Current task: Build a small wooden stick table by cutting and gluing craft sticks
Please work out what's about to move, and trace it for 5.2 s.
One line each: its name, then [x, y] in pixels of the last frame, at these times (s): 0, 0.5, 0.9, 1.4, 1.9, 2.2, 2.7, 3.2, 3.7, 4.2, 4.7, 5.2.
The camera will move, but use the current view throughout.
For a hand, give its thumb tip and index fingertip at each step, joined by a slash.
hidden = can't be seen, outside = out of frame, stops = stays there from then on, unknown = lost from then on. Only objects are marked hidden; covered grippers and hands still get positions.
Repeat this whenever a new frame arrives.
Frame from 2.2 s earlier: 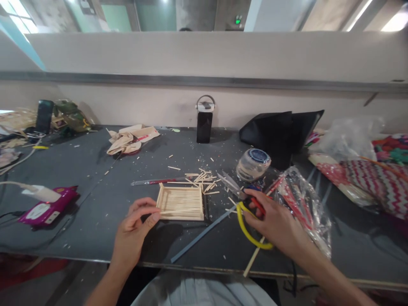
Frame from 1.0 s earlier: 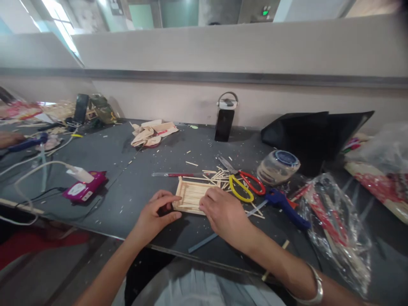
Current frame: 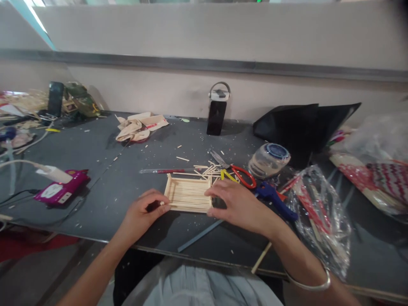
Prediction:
thin wooden stick: [188, 205] [188, 206] [187, 207] [189, 202] [232, 174] [238, 178] hidden hidden hidden hidden hidden hidden
thin wooden stick: [187, 174] [187, 174] [187, 174] [187, 174] [201, 165] [195, 162] [204, 191] [212, 213] [217, 206] [223, 203] [200, 223] [189, 208]
left hand: [169, 204]/[169, 205] [170, 205]/[170, 206] [169, 205]/[169, 207] [162, 187]/[164, 184] [190, 173]/[191, 176] [181, 162]/[180, 167] [186, 206]/[190, 208] [209, 235]/[207, 241] [211, 234]/[216, 237] [202, 233]/[204, 233] [174, 228]/[180, 227] [171, 209]/[174, 205]
right hand: [208, 212]/[205, 199] [208, 210]/[206, 208] [210, 209]/[205, 210] [212, 203]/[212, 209] [251, 181]/[247, 187] [259, 187]/[255, 191] [232, 200]/[228, 192] [210, 208]/[213, 218] [214, 201]/[216, 210] [219, 206]/[223, 221] [228, 217]/[222, 222] [212, 211]/[209, 216]

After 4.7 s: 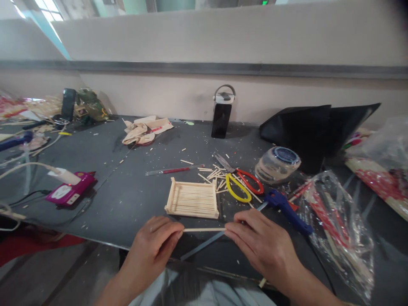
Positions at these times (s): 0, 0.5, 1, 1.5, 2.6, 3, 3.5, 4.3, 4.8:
scissors with red and yellow handles: [237, 178] [237, 178] [237, 178] [237, 178] [237, 178] [237, 178] [237, 178] [241, 175] [280, 246]
thin wooden stick: [204, 229] [193, 213] [192, 211] [199, 212] [207, 212] [219, 213] [215, 219] [223, 207] [240, 203]
left hand: [177, 234]/[183, 232] [175, 213]/[178, 209] [174, 211]/[175, 212] [174, 210]/[174, 213] [193, 218]/[200, 202] [215, 215]/[215, 219] [213, 221]/[216, 225] [221, 211]/[225, 224] [240, 208]/[241, 222]
right hand: [233, 225]/[227, 229] [216, 217]/[214, 222] [213, 213]/[211, 218] [223, 215]/[220, 211] [226, 216]/[224, 220] [227, 215]/[225, 219] [250, 194]/[246, 188] [246, 182]/[245, 163] [272, 249]/[258, 216]

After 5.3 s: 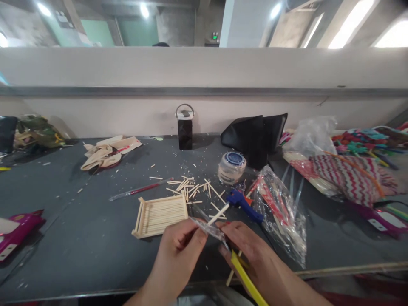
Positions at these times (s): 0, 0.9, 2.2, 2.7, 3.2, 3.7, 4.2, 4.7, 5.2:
scissors with red and yellow handles: [231, 252] [251, 248] [257, 241] [238, 256] [234, 259] [231, 258] [236, 259] [234, 259] [236, 264]
thin wooden stick: [210, 222] [230, 224] [213, 220] [196, 235] [198, 240] [196, 241] [195, 243] [194, 245] hidden
left hand: [210, 228]/[209, 247] [221, 234]/[230, 236] [211, 219]/[214, 232] [196, 236]/[203, 243] [199, 248]/[202, 244] [199, 245]/[200, 244] [203, 245]/[206, 253] [193, 247]/[200, 253] [193, 251]/[198, 266]
right hand: [223, 251]/[209, 236] [246, 254]/[238, 255] [251, 244]/[236, 233] [229, 256]/[216, 239] [234, 261]/[212, 241] [238, 262]/[211, 241] [246, 264]/[219, 245] [243, 261]/[215, 241] [251, 268]/[219, 247]

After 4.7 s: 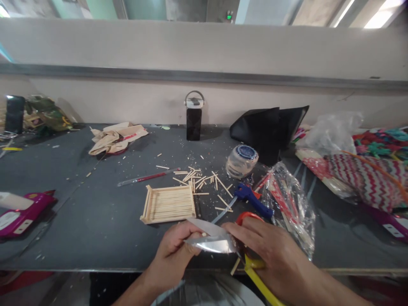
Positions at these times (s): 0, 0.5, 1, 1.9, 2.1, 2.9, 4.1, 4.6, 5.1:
scissors with red and yellow handles: [242, 252] [244, 256] [255, 226] [224, 200] [219, 197] [223, 198] stops
thin wooden stick: [203, 235] hidden hidden [171, 219] [171, 220] [161, 220] [170, 218] [164, 228] [189, 220]
left hand: [203, 237]/[209, 243] [202, 241]/[207, 255] [189, 241]/[200, 241] [146, 211]/[145, 208] [147, 222]/[144, 217] [148, 225]/[152, 211] [148, 222]/[151, 223] [150, 230]/[155, 215] [187, 226]/[195, 218]
right hand: [251, 254]/[223, 233] [259, 261]/[227, 238] [256, 228]/[243, 211] [225, 202]/[219, 189] [214, 204]/[210, 193] [182, 215]/[181, 223] [193, 219]/[188, 210] [192, 221]/[186, 220] [234, 204]/[237, 190]

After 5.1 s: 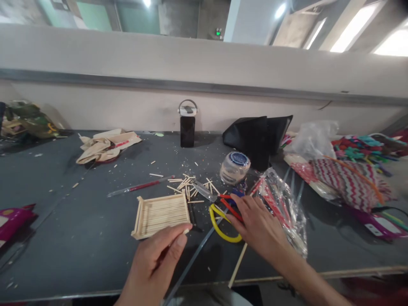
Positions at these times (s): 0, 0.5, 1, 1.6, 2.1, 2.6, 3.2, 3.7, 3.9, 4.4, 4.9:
scissors with red and yellow handles: [221, 206] [233, 214] [215, 250] [216, 254] [217, 253] [216, 256] [217, 256] [218, 204] [212, 204] [218, 204] [218, 204]
thin wooden stick: [185, 232] [179, 232] hidden hidden hidden hidden hidden [178, 229] [179, 231] [167, 241] [161, 233]
left hand: [183, 238]/[192, 230] [179, 237]/[189, 240] [182, 243]/[189, 239] [184, 247]/[190, 247] [185, 243]/[189, 249] [183, 250]/[188, 244] [180, 245]/[187, 258] [164, 229]/[176, 222] [167, 238]/[178, 227] [162, 250]/[167, 225] [141, 240]/[145, 233]
right hand: [229, 212]/[232, 197] [225, 225]/[219, 201] [218, 256]/[195, 226] [221, 264]/[193, 232] [222, 254]/[199, 232] [216, 259]/[197, 234] [222, 264]/[201, 243] [218, 208]/[211, 194] [207, 211]/[201, 201] [178, 235]/[179, 244] [183, 225]/[184, 234]

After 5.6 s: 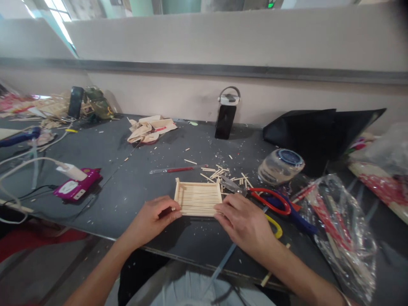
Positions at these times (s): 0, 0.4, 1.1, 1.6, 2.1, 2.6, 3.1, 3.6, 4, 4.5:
scissors with red and yellow handles: [257, 198] [257, 198] [257, 198] [249, 199] [260, 244] [255, 248] [253, 247] [253, 246] [252, 245] [259, 247]
thin wooden stick: [198, 212] [197, 213] [200, 216] [211, 209] [226, 219] hidden hidden hidden hidden [220, 222]
left hand: [179, 213]/[180, 215] [175, 211]/[176, 198] [185, 212]/[195, 211] [209, 210]/[217, 218] [227, 223]/[236, 226] [229, 230]/[238, 226] [226, 227]/[238, 231] [225, 225]/[237, 225] [221, 224]/[234, 232] [220, 225]/[230, 234]
right hand: [219, 212]/[216, 213] [219, 210]/[216, 214] [230, 221]/[225, 211] [258, 209]/[255, 190] [266, 254]/[244, 211] [269, 266]/[234, 221] [254, 255]/[231, 221] [267, 258]/[232, 213] [263, 256]/[234, 217] [256, 248]/[236, 217]

